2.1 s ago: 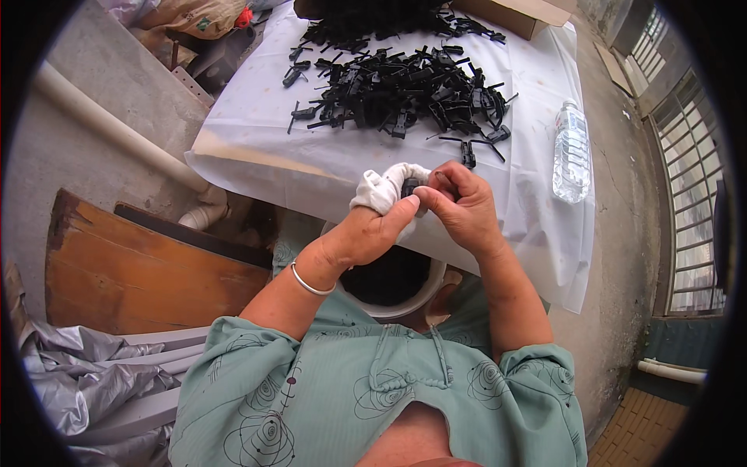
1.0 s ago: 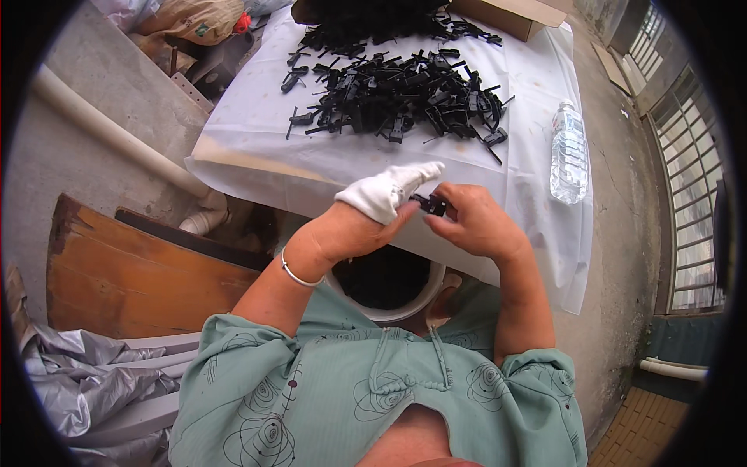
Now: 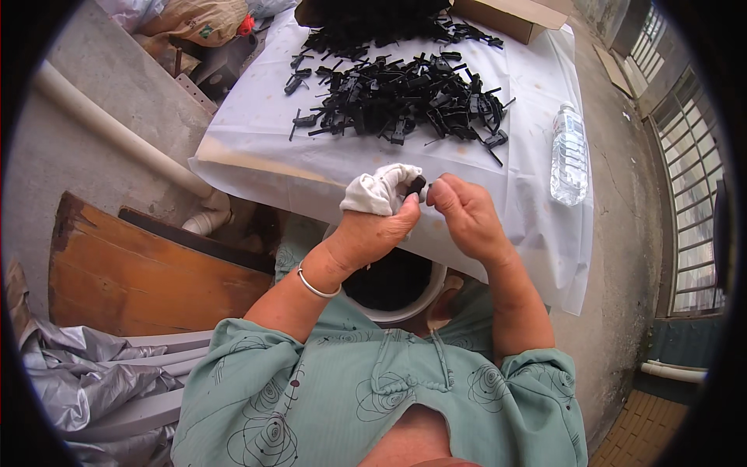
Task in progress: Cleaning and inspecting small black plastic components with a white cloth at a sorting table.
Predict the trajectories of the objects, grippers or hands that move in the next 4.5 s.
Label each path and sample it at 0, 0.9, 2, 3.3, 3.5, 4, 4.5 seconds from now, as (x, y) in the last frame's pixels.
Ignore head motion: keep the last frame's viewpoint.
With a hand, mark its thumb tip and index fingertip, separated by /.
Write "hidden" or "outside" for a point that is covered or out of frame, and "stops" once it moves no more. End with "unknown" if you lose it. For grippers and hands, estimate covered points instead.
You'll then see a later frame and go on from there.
small black plastic component: (496, 140) (496, 140) (495, 146) (412, 192) (396, 174) (403, 189) (374, 204)
thin trimming blade: (428, 186) (427, 207) hidden hidden (417, 201) hidden hidden
left hand: (417, 200)/(421, 179) (407, 195)/(415, 165) (405, 205)/(413, 188) (416, 200)/(414, 172) (404, 187)/(400, 157) (407, 205)/(417, 184) (376, 214)/(381, 189)
right hand: (430, 187)/(433, 204) (436, 206)/(437, 201) (481, 159)/(492, 157) (421, 194)/(423, 206) (423, 201)/(427, 205) (417, 197)/(425, 209) (389, 195)/(398, 207)

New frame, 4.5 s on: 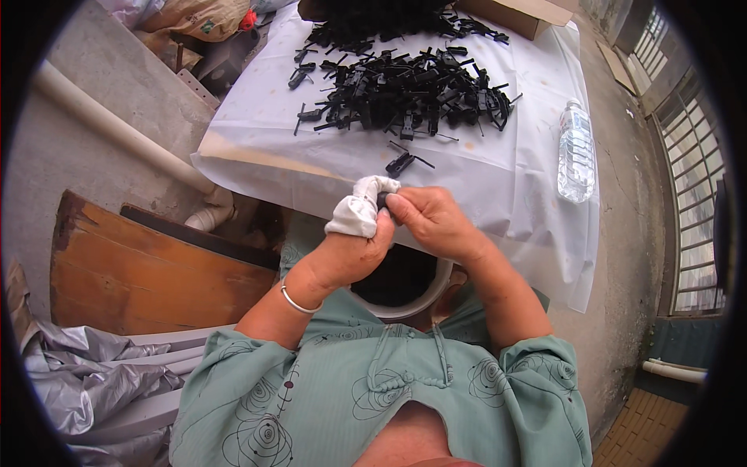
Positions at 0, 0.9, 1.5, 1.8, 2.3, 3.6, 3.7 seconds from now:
small black plastic component: (399, 165) (423, 222) (408, 190) (403, 181) (383, 171) hidden hidden
thin trimming blade: hidden hidden hidden hidden (406, 198) (443, 145) (442, 148)
left hand: (384, 211)/(389, 186) (403, 228)/(419, 201) (400, 189)/(406, 171) (404, 193)/(405, 172) (390, 179)/(389, 156) (391, 194)/(396, 173) (394, 187)/(397, 166)
right hand: (398, 191)/(406, 204) (418, 206)/(408, 197) (415, 180)/(424, 185) (412, 183)/(417, 197) (413, 197)/(415, 198) (455, 152)/(460, 152) (453, 156)/(458, 156)

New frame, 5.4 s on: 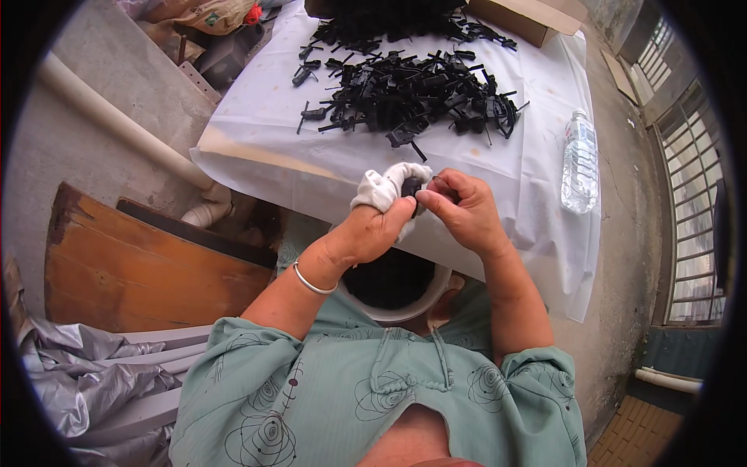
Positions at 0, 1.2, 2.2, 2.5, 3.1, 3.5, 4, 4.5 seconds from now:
small black plastic component: (412, 189) (377, 190) hidden hidden hidden hidden hidden hidden
small black plastic component: (402, 138) (402, 138) (377, 168) (384, 159) (401, 187) (398, 175) (371, 164) (396, 184)
thin trimming blade: (428, 190) hidden hidden hidden hidden hidden (401, 188) (415, 186)
left hand: (409, 193)/(420, 169) (376, 203)/(384, 182) (391, 175)/(371, 143) (392, 176)/(379, 154) (397, 189)/(403, 172) (398, 193)/(401, 174) (381, 175)/(381, 153) (396, 192)/(408, 172)
right hand: (420, 196)/(425, 196) (382, 196)/(391, 206) (403, 188)/(411, 200) (397, 190)/(405, 204) (403, 184)/(418, 187) (402, 185)/(405, 199) (408, 184)/(407, 190) (404, 197)/(412, 198)

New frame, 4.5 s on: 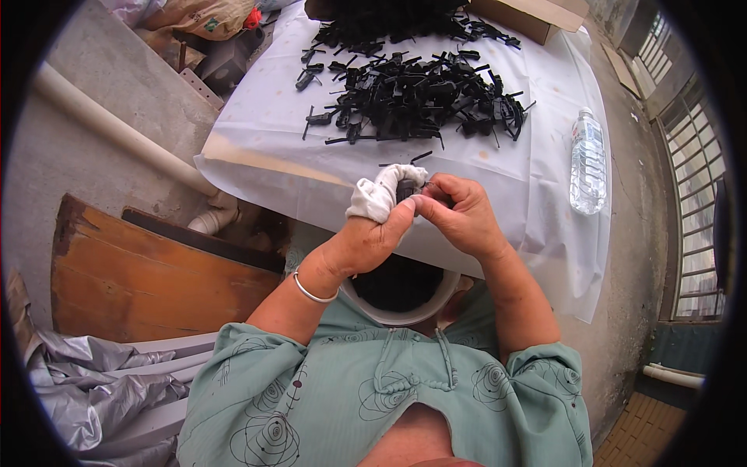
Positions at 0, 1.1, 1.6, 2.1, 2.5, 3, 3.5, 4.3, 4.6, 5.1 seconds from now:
small black plastic component: hidden (408, 208) (408, 181) (406, 186) (384, 180) (404, 189) (394, 195) hidden hidden hidden
small black plastic component: hidden hidden hidden hidden hidden hidden hidden (443, 212) (412, 183) (414, 184)
left hand: (406, 198)/(417, 176) (395, 206)/(414, 177) (403, 194)/(408, 172) (407, 197)/(408, 174) (393, 185)/(391, 156) (406, 201)/(417, 179) (399, 209)/(403, 183) (426, 218)/(438, 197) (414, 177)/(417, 161) (412, 194)/(416, 173)
right hand: (414, 202)/(421, 203) (413, 213)/(426, 201) (402, 207)/(414, 201) (413, 186)/(417, 203) (408, 188)/(407, 193) (412, 191)/(419, 193) (404, 195)/(413, 210) (449, 192)/(450, 204) (424, 205)/(428, 193) (425, 184)/(432, 195)

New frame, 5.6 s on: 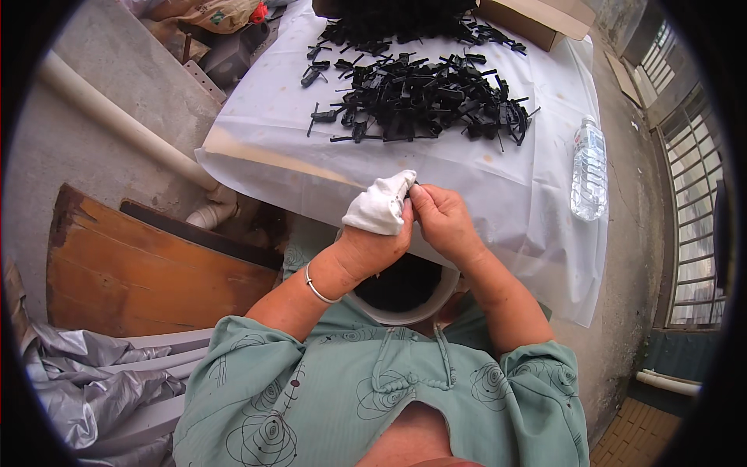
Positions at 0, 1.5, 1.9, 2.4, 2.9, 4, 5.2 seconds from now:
small black plastic component: (412, 187) (387, 201) hidden hidden hidden hidden hidden
small black plastic component: hidden hidden hidden hidden (420, 239) (386, 262) (379, 255)
thin trimming blade: hidden hidden hidden (442, 148) (424, 226) hidden (402, 270)
left hand: (408, 202)/(411, 177) (388, 212)/(396, 183) (380, 214)/(388, 198) (412, 173)/(417, 153) (384, 247)/(419, 229) (381, 265)/(383, 244) (390, 266)/(385, 241)
right hand: (410, 188)/(404, 207) (399, 178)/(402, 186) (429, 145)/(432, 134) (460, 154)/(454, 156) (431, 219)/(419, 222) (407, 258)/(415, 252) (397, 272)/(397, 272)

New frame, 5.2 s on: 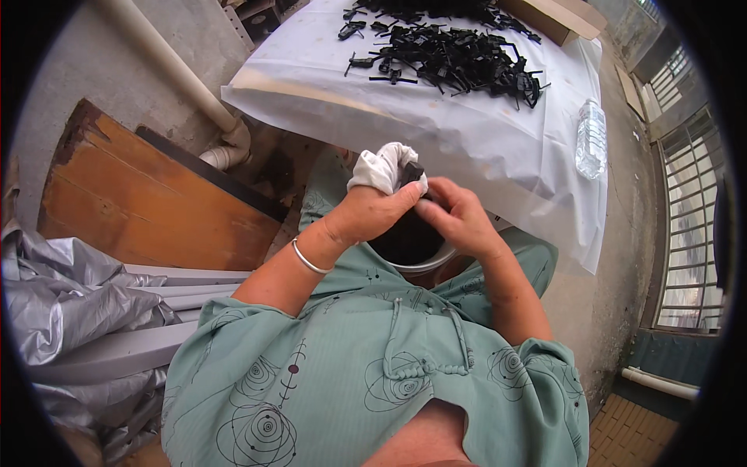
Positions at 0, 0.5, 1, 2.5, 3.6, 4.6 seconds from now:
small black plastic component: hidden hidden hidden (418, 160) (433, 116) (416, 105)
thin trimming blade: (427, 197) (430, 191) hidden hidden (445, 116) (442, 134)
left hand: (421, 186)/(416, 163) (418, 194)/(431, 172) (412, 194)/(423, 183) (409, 169)/(416, 155) (436, 125)/(434, 113) (424, 113)/(423, 97)
right hand: (424, 197)/(422, 200) (419, 202)/(423, 188) (423, 189)/(425, 196) (415, 144)/(429, 153) (448, 117)/(448, 133) (441, 142)/(440, 138)

